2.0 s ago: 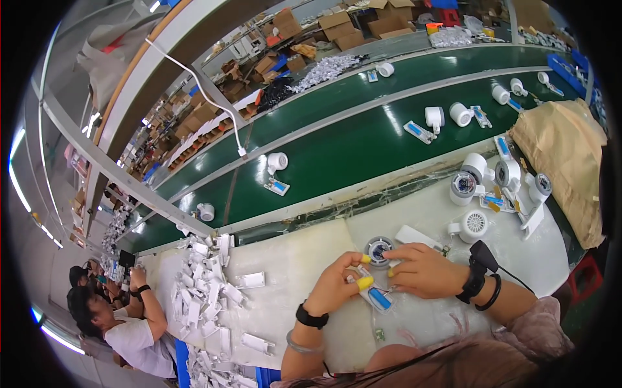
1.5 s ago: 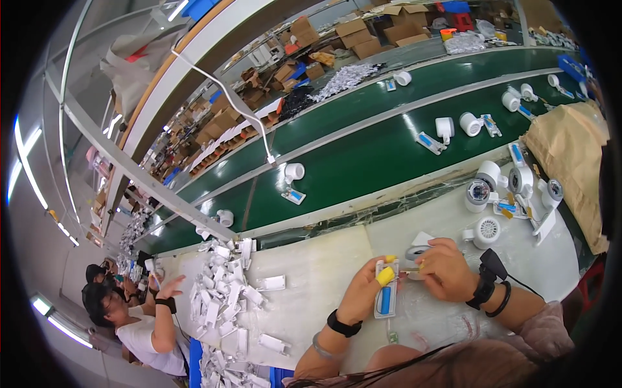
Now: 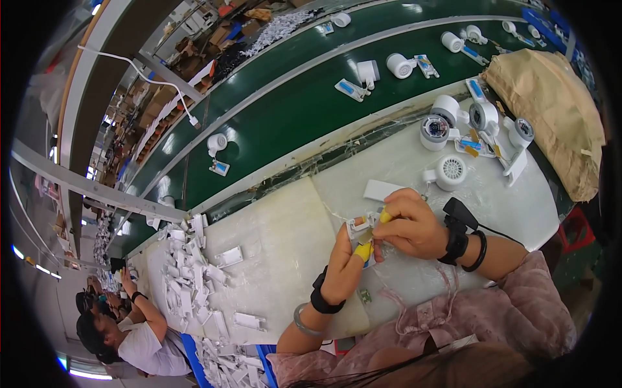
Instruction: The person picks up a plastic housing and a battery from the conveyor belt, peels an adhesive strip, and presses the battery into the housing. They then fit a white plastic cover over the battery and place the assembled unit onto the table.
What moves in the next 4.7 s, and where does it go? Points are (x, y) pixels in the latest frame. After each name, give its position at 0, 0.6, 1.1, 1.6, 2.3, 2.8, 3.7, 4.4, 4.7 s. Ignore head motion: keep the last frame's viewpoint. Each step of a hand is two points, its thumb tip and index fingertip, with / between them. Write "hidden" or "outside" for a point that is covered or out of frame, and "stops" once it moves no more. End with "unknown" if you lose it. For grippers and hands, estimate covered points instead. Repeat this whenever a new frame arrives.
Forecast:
white mini fan assembly with blue battery: (363, 231) (368, 232) (368, 232) (372, 227) (368, 225) (372, 222) (206, 150) stops
white mini fan assembly with blue battery: (353, 90) (353, 90) (353, 90) (353, 90) (353, 90) (353, 90) (299, 113) (370, 193) (376, 232)
left hand: (363, 250)/(367, 218) (366, 252)/(365, 219) (371, 247)/(367, 219) (366, 243)/(365, 220) (372, 243)/(372, 222) (344, 224)/(349, 210) (309, 135)/(304, 123) (343, 198)/(349, 190) (359, 221)/(367, 209)
right hand: (382, 237)/(378, 232) (381, 237)/(380, 233) (381, 241)/(379, 234) (381, 242)/(379, 236) (381, 242)/(377, 236) (376, 237)/(373, 228) (385, 225)/(378, 220) (381, 210)/(374, 183) (382, 217)/(373, 205)

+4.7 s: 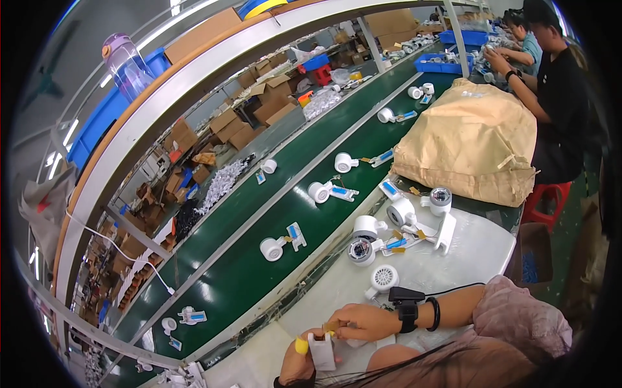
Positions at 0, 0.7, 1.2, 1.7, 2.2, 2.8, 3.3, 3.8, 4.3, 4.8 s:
white mini fan assembly with blue battery: (323, 351) (304, 349) (305, 340) (309, 336) (309, 341) (314, 338) (314, 339) (316, 338) (287, 331) (204, 310)
left hand: (322, 343)/(327, 332) (323, 353)/(306, 331) (335, 347)/(318, 321) (322, 340)/(322, 320) (321, 338)/(325, 322) (333, 346)/(328, 326) (334, 347)/(329, 326) (337, 343)/(332, 326) (277, 328)/(285, 323) (220, 301)/(212, 288)
right hand: (339, 335)/(328, 329) (343, 349)/(335, 354) (347, 333)/(342, 330) (344, 328)/(344, 325) (343, 333)/(337, 329) (345, 338)/(338, 336) (344, 338)/(339, 336) (345, 338)/(340, 337) (345, 331)/(334, 325) (345, 331)/(333, 327)

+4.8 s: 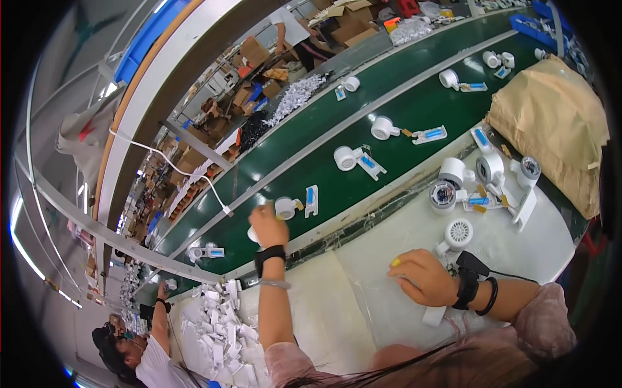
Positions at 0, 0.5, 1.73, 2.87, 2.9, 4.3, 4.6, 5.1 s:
white mini fan assembly with blue battery: (259, 231) (207, 268) stops
white mini fan assembly with blue battery: (307, 202) (298, 208) (372, 301) (368, 294) (369, 297) (380, 292) stops
left hand: (276, 219)/(270, 204) (299, 214)/(297, 214) (386, 295)/(385, 275) (375, 285)/(378, 268) (375, 289)/(378, 268) (389, 300)/(390, 273) (393, 294)/(390, 270) (392, 294)/(390, 272)
right hand: (402, 281)/(393, 274) (403, 280)/(395, 276) (402, 293)/(391, 284) (402, 283)/(398, 274) (401, 283)/(397, 275) (404, 289)/(397, 286) stops

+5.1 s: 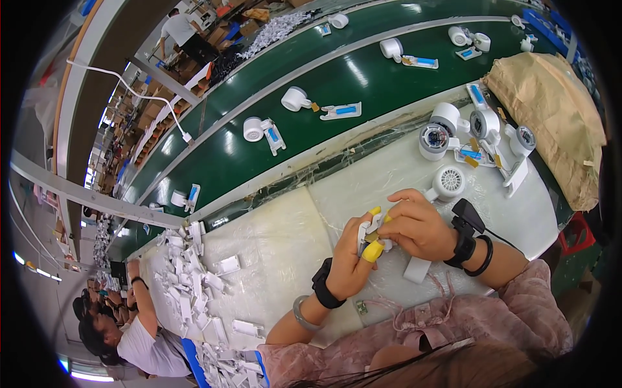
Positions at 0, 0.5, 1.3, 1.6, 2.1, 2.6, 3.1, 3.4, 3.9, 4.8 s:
white mini fan assembly with blue battery: (370, 237) (372, 235) (373, 238) (356, 238) (194, 172) (172, 183) stops
white mini fan assembly with blue battery: (271, 134) (271, 134) (271, 134) (271, 134) (271, 134) (234, 149) (285, 200) (365, 259) (356, 229) (362, 237)
left hand: (374, 241)/(372, 215) (374, 241)/(375, 215) (377, 241)/(383, 228) (356, 227)/(361, 213) (219, 170)/(207, 165) (250, 156)/(242, 155) (288, 208)/(294, 193) (357, 263)/(367, 239) (352, 223)/(362, 198) (362, 225)/(370, 212)
right hand: (391, 238)/(384, 233) (389, 240)/(382, 234) (385, 242)/(383, 237) (382, 237)/(379, 229) (382, 234)/(377, 228) (383, 230)/(380, 224) (384, 233)/(372, 219) (386, 239)/(375, 235) (388, 229)/(385, 221) (393, 222)/(392, 218)

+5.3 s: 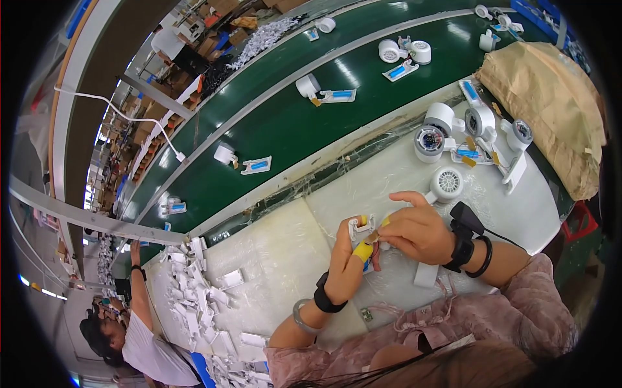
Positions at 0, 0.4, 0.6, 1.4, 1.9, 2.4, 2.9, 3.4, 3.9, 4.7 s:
white mini fan assembly with blue battery: (364, 241) (369, 239) (369, 239) (369, 241) (371, 240) (334, 209) (232, 166) stops
white mini fan assembly with blue battery: (252, 166) (252, 166) (252, 166) (252, 166) (252, 166) (252, 166) (219, 189) (247, 202) (370, 255) (357, 239)
left hand: (365, 245)/(367, 219) (370, 251)/(370, 222) (371, 249)/(372, 220) (374, 246)/(373, 219) (376, 251)/(375, 226) (313, 188)/(322, 178) (236, 180)/(229, 181) (253, 213)/(250, 201) (365, 269)/(373, 237) (364, 241)/(359, 214)

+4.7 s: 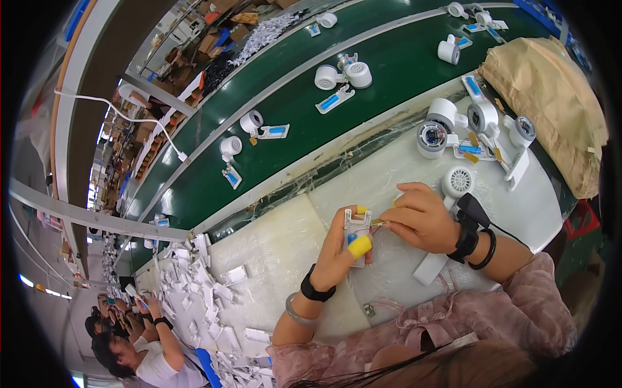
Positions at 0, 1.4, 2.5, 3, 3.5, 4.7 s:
white mini fan assembly with blue battery: (359, 236) (369, 239) (339, 233) (211, 183) (196, 209) (196, 209)
white mini fan assembly with blue battery: (269, 132) (269, 132) (269, 132) (269, 132) (219, 153) (365, 249)
left hand: (366, 237)/(362, 210) (378, 248)/(378, 218) (321, 212)/(331, 207) (208, 180)/(198, 174) (239, 162)/(231, 157) (370, 256)/(366, 217)
right hand: (391, 227)/(385, 218) (393, 235)/(387, 231) (387, 233)/(381, 221) (389, 230)/(381, 220) (392, 228)/(384, 222) (391, 225)/(390, 214)

